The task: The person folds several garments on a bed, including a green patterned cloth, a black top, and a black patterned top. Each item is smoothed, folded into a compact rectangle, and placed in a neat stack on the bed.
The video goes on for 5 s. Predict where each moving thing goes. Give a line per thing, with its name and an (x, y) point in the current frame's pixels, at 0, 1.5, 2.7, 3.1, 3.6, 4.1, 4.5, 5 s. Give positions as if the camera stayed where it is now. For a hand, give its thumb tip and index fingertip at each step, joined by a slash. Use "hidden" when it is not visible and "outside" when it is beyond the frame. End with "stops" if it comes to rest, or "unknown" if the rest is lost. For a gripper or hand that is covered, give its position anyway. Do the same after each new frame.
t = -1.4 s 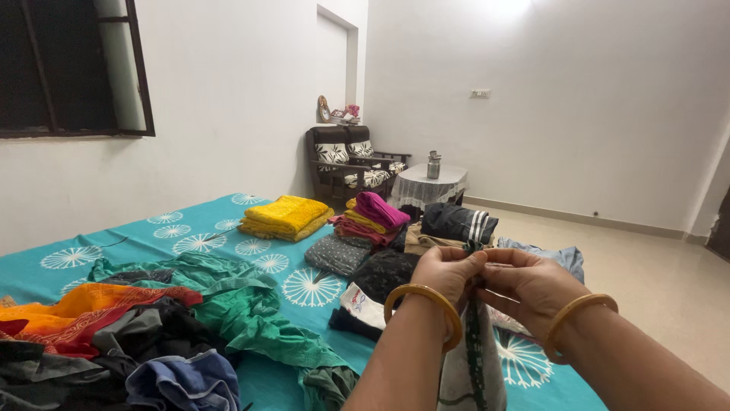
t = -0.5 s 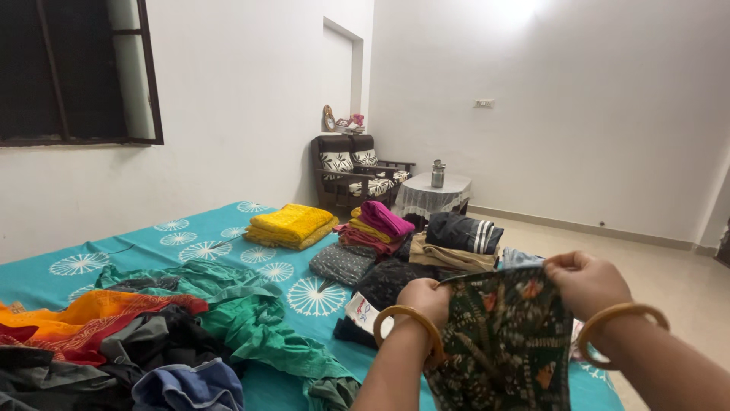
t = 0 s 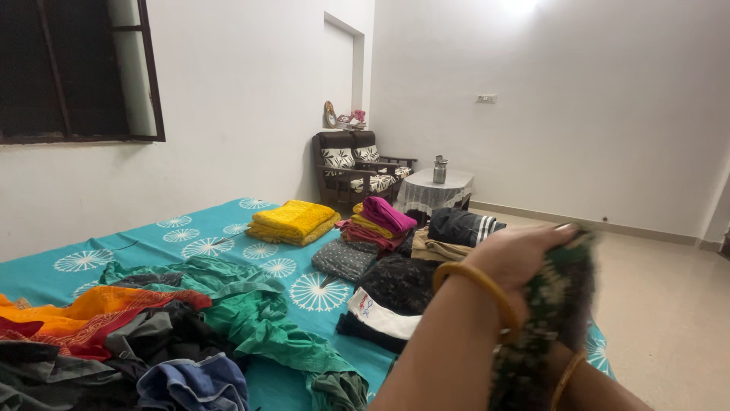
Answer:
dark green patterned blouse: (547, 320) (477, 344) (502, 327) (505, 342) (496, 336) (488, 341) (498, 351) (514, 349)
left hand: (572, 224)/(581, 248) (505, 262)/(476, 262) (481, 274)/(482, 276) (512, 287)/(505, 269) (468, 288)/(457, 288) (481, 258)/(445, 240) (526, 293)/(476, 243) (482, 279)/(482, 268)
right hand: (486, 319)/(473, 320) (490, 294)/(484, 309) (509, 275)/(496, 281) (502, 306)/(505, 314) (505, 283)/(500, 283) (523, 283)/(521, 289) (513, 278)/(499, 294) (528, 274)/(525, 301)

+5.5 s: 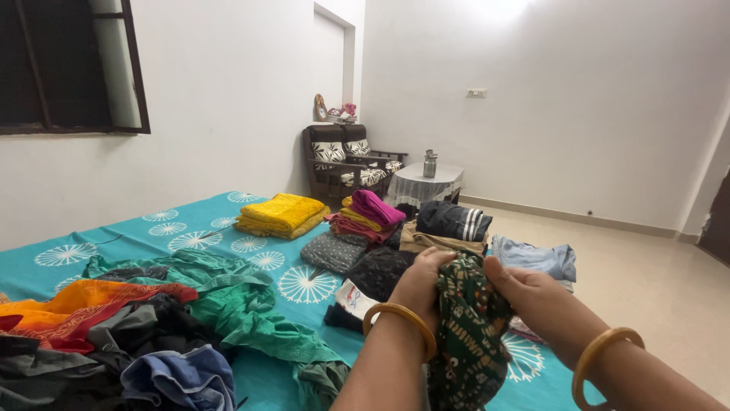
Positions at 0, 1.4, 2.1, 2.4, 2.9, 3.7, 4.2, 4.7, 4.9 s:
dark green patterned blouse: (470, 331) (496, 331) (484, 390) (500, 355) (457, 365) (480, 371) (503, 359) (497, 360) (501, 337)
left hand: (450, 248)/(457, 241) (480, 336)/(459, 270) (514, 300)/(492, 299) (435, 293)/(442, 278) (465, 261)/(471, 273) (463, 290)/(461, 291) (514, 288)/(495, 264) (489, 281)/(498, 275) (495, 267)/(483, 241)
right hand: (488, 258)/(477, 284) (532, 234)/(516, 240) (481, 314)/(476, 311) (525, 279)/(520, 281) (472, 322)/(488, 295) (493, 341)/(504, 313) (513, 299)/(504, 295) (513, 304)/(509, 293) (516, 321)/(501, 307)

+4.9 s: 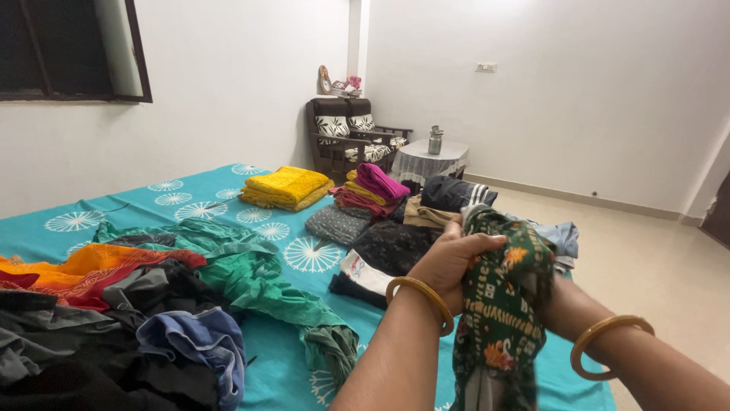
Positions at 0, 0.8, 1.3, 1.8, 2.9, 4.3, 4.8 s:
dark green patterned blouse: (502, 308) (487, 304) (492, 320) (488, 326) (501, 336) (487, 318) (526, 308)
left hand: (500, 237)/(487, 213) (403, 243)/(383, 244) (511, 197)/(510, 205) (509, 221)/(493, 212) (509, 280)/(517, 271) (376, 309)/(373, 307) (407, 250)/(409, 251)
right hand: (517, 293)/(502, 281) (608, 193)/(608, 214) (519, 210)/(499, 215) (494, 218)/(494, 237) (466, 252)/(496, 257) (580, 220)/(582, 244) (662, 226)/(644, 231)

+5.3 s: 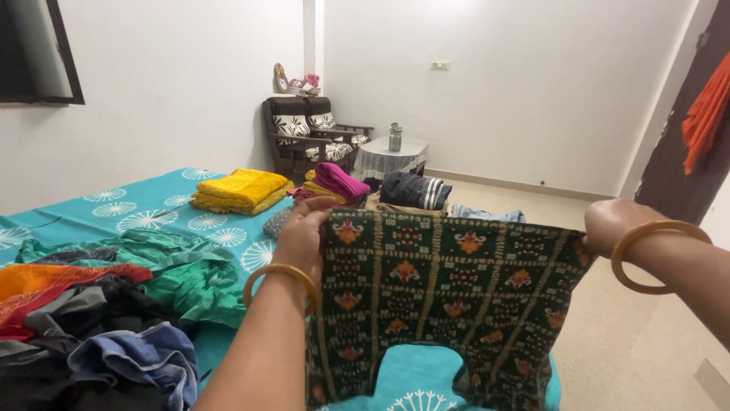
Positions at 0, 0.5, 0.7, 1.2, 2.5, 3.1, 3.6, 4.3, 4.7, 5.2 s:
dark green patterned blouse: (439, 297) (449, 314) (437, 320) (419, 324) (474, 268) (490, 269) (488, 343) (485, 343) (422, 333) (440, 393)
left hand: (324, 213)/(331, 202) (364, 228)/(372, 219) (427, 215)/(438, 207) (438, 228)/(434, 211) (415, 281)/(428, 270) (438, 319)/(433, 309) (466, 288)/(475, 274) (406, 287)/(414, 278) (312, 285)/(320, 277) outside
right hand: (579, 248)/(602, 251) (514, 228)/(517, 224) (446, 213)/(446, 210) (445, 216)/(441, 209) (487, 160)/(497, 163) (512, 155)/(515, 167) (450, 300)/(454, 262) (475, 301)/(477, 285) (509, 287)/(498, 283) outside

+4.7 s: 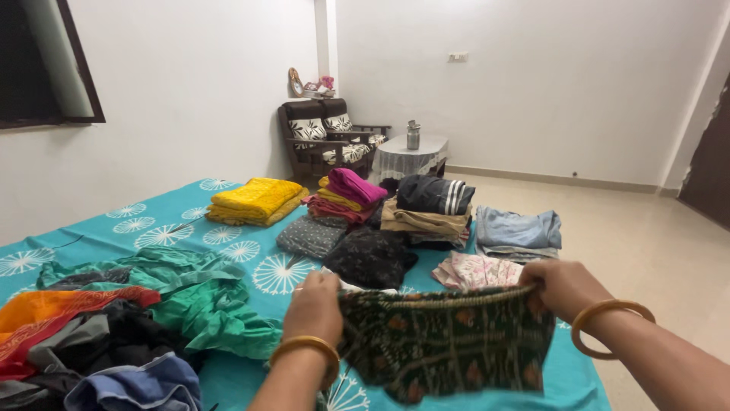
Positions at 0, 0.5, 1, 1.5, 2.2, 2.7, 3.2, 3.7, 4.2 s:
dark green patterned blouse: (445, 339) (465, 398) outside (478, 404) (504, 379) (488, 387) (488, 369) (480, 355) (486, 317)
left hand: (329, 291)/(338, 283) outside outside (394, 388)/(395, 394) (451, 374)/(450, 362) (440, 377)/(437, 384) (467, 386)/(417, 349) (460, 386)/(448, 346) (463, 336)/(456, 299)
right hand: (536, 288)/(524, 284) outside outside outside outside (531, 392)/(555, 374) (530, 397)/(537, 386) (526, 376)/(534, 348) (521, 339)/(528, 324)

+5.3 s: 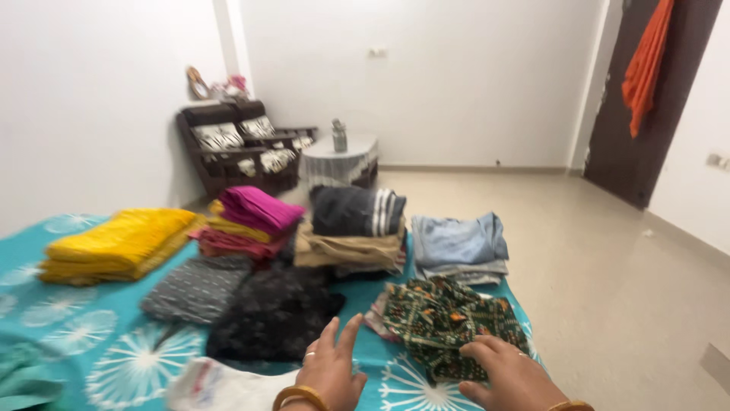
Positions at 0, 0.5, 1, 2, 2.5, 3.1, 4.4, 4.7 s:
dark green patterned blouse: (454, 323) (454, 323) (454, 323) (425, 319) (436, 317) (447, 312) (371, 392) (371, 392)
teal and grey-green garment: (25, 379) (25, 379) (25, 379) (25, 379) (25, 379) (25, 379) (25, 379) outside
left hand: (362, 383)/(356, 317) outside outside/(273, 379) (407, 365)/(384, 333) (401, 359)/(385, 349) (400, 358)/(389, 353) outside outside
right hand: (463, 390)/(468, 350) outside outside (498, 376)/(488, 342) (485, 355)/(515, 335) (418, 341)/(431, 318) outside outside

